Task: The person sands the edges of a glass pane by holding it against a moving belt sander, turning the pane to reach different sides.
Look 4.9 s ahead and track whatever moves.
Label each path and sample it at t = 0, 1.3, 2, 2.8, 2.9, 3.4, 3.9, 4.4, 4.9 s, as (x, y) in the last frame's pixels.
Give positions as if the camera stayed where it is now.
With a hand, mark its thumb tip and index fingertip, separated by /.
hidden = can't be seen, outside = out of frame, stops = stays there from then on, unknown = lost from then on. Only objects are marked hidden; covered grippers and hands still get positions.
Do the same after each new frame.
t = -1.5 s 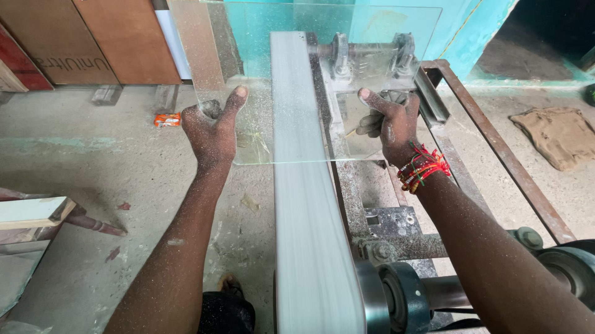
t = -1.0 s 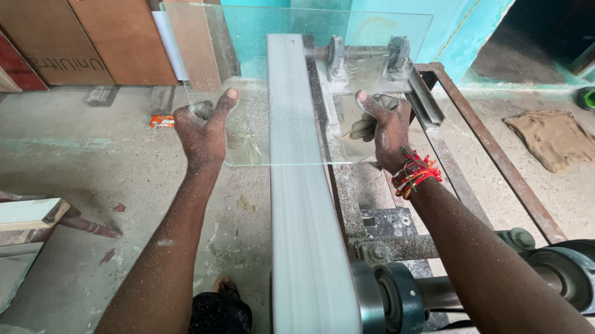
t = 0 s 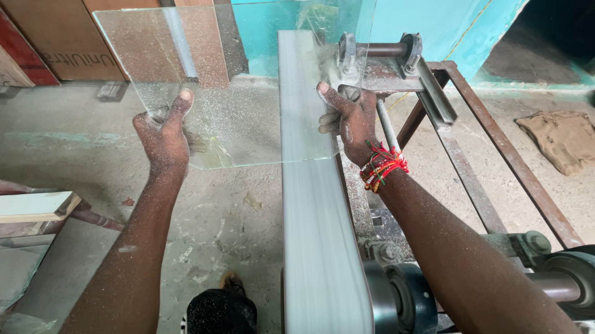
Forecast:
clear rectangular glass pane: (247, 87) (245, 75) (245, 73) (245, 75) (245, 77) (246, 75) stops
left hand: (184, 94)/(159, 109) (177, 86)/(152, 102) (176, 84)/(151, 97) (172, 87)/(148, 96) (172, 87)/(148, 96) (173, 85)/(150, 94) (173, 83)/(148, 92) (177, 78)/(154, 95) (178, 76)/(149, 92)
right hand: (322, 85)/(331, 100) (326, 89)/(338, 97) (331, 90)/(347, 90) (332, 90)/(348, 91) (332, 90)/(347, 90) (335, 89)/(346, 90) (335, 89)/(344, 92) (328, 81)/(335, 93) (329, 79)/(334, 93)

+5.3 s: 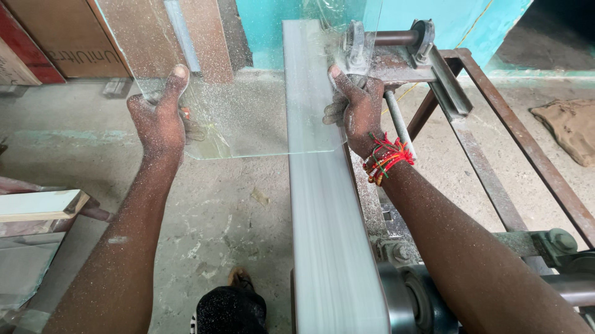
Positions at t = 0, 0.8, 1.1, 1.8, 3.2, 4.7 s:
right hand: (336, 69)/(342, 83) (337, 67)/(343, 81) (339, 69)/(351, 75) (339, 67)/(344, 85) (341, 78)/(359, 77) (343, 77)/(362, 74)

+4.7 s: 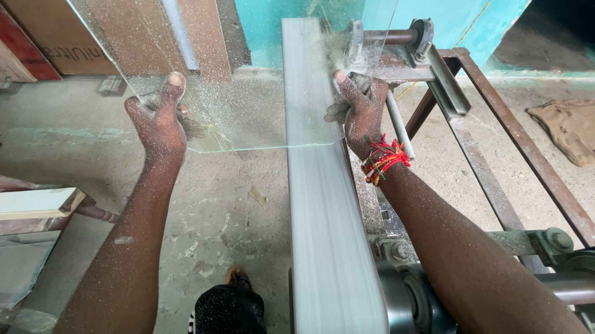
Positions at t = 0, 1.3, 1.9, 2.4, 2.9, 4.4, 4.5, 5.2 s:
clear rectangular glass pane: (248, 61) (249, 60) (253, 61) (259, 70) (264, 72) (264, 65) (263, 65) (271, 67)
left hand: (173, 77)/(151, 91) (173, 77)/(149, 88) (176, 76)/(153, 90) (184, 72)/(160, 90) (193, 72)/(167, 91) (195, 62)/(177, 82) (194, 61)/(169, 83) (201, 63)/(171, 82)
right hand: (341, 75)/(361, 72) (345, 77)/(362, 66) (344, 76)/(359, 70) (346, 74)/(361, 77) (344, 72)/(361, 76) (343, 62)/(357, 80) (341, 62)/(358, 80) (347, 65)/(356, 76)

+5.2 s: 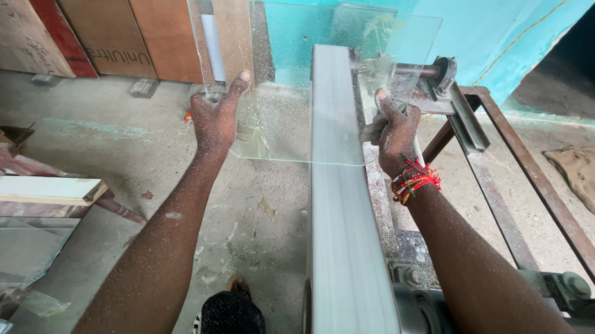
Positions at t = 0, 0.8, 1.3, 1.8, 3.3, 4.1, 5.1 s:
clear rectangular glass pane: (309, 86) (323, 87) (324, 87) (321, 89) (304, 92) (300, 88) (313, 77)
left hand: (247, 77)/(215, 91) (257, 78)/(225, 91) (263, 83)/(243, 99) (259, 85)/(239, 99) (237, 91)/(210, 102) (237, 83)/(211, 101) (252, 73)/(221, 88)
right hand: (382, 90)/(387, 102) (395, 97)/(402, 102) (398, 95)/(398, 104) (396, 96)/(408, 93) (388, 101)/(400, 92) (378, 92)/(388, 108) (390, 89)/(398, 105)

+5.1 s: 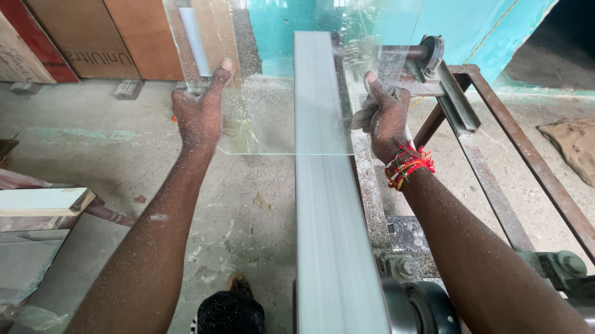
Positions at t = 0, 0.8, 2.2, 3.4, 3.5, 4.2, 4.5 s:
clear rectangular glass pane: (293, 68) (360, 77) (389, 73) (347, 69) (330, 69) (263, 73) (260, 71)
left hand: (228, 67)/(199, 85) (296, 69)/(274, 101) (323, 77)/(305, 92) (278, 73)/(261, 102) (262, 75)/(246, 93) (193, 78)/(167, 98) (188, 80)/(165, 98)
right hand: (372, 75)/(382, 91) (430, 89)/(430, 102) (467, 86)/(476, 71) (423, 73)/(421, 85) (405, 74)/(409, 85) (345, 77)/(356, 88) (341, 74)/(353, 80)

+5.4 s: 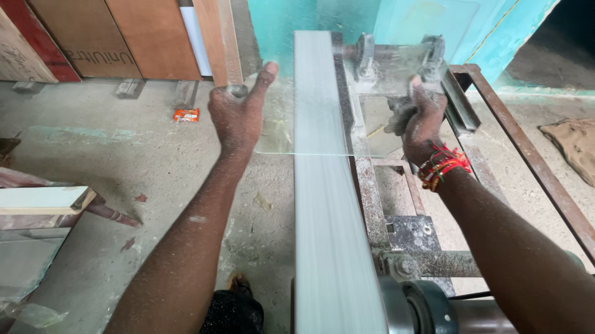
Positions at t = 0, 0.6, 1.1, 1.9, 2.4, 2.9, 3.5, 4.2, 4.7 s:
clear rectangular glass pane: (342, 71) (426, 74) (395, 110) (382, 113) (396, 84) (410, 81) (405, 85) (405, 93) (402, 96)
left hand: (272, 69)/(249, 92) (355, 66)/(322, 100) (321, 84)/(316, 93) (307, 89)/(304, 98) (334, 75)/(313, 105) (338, 80)/(313, 107) (334, 85)/(315, 102) (331, 92)/(315, 101) (328, 94)/(306, 116)
right hand: (418, 78)/(418, 83) (494, 85)/(472, 95) (465, 108)/(456, 122) (448, 108)/(449, 91) (464, 84)/(468, 98) (480, 82)/(472, 87) (471, 90)/(478, 84) (470, 97)/(482, 81) (469, 96)/(472, 90)

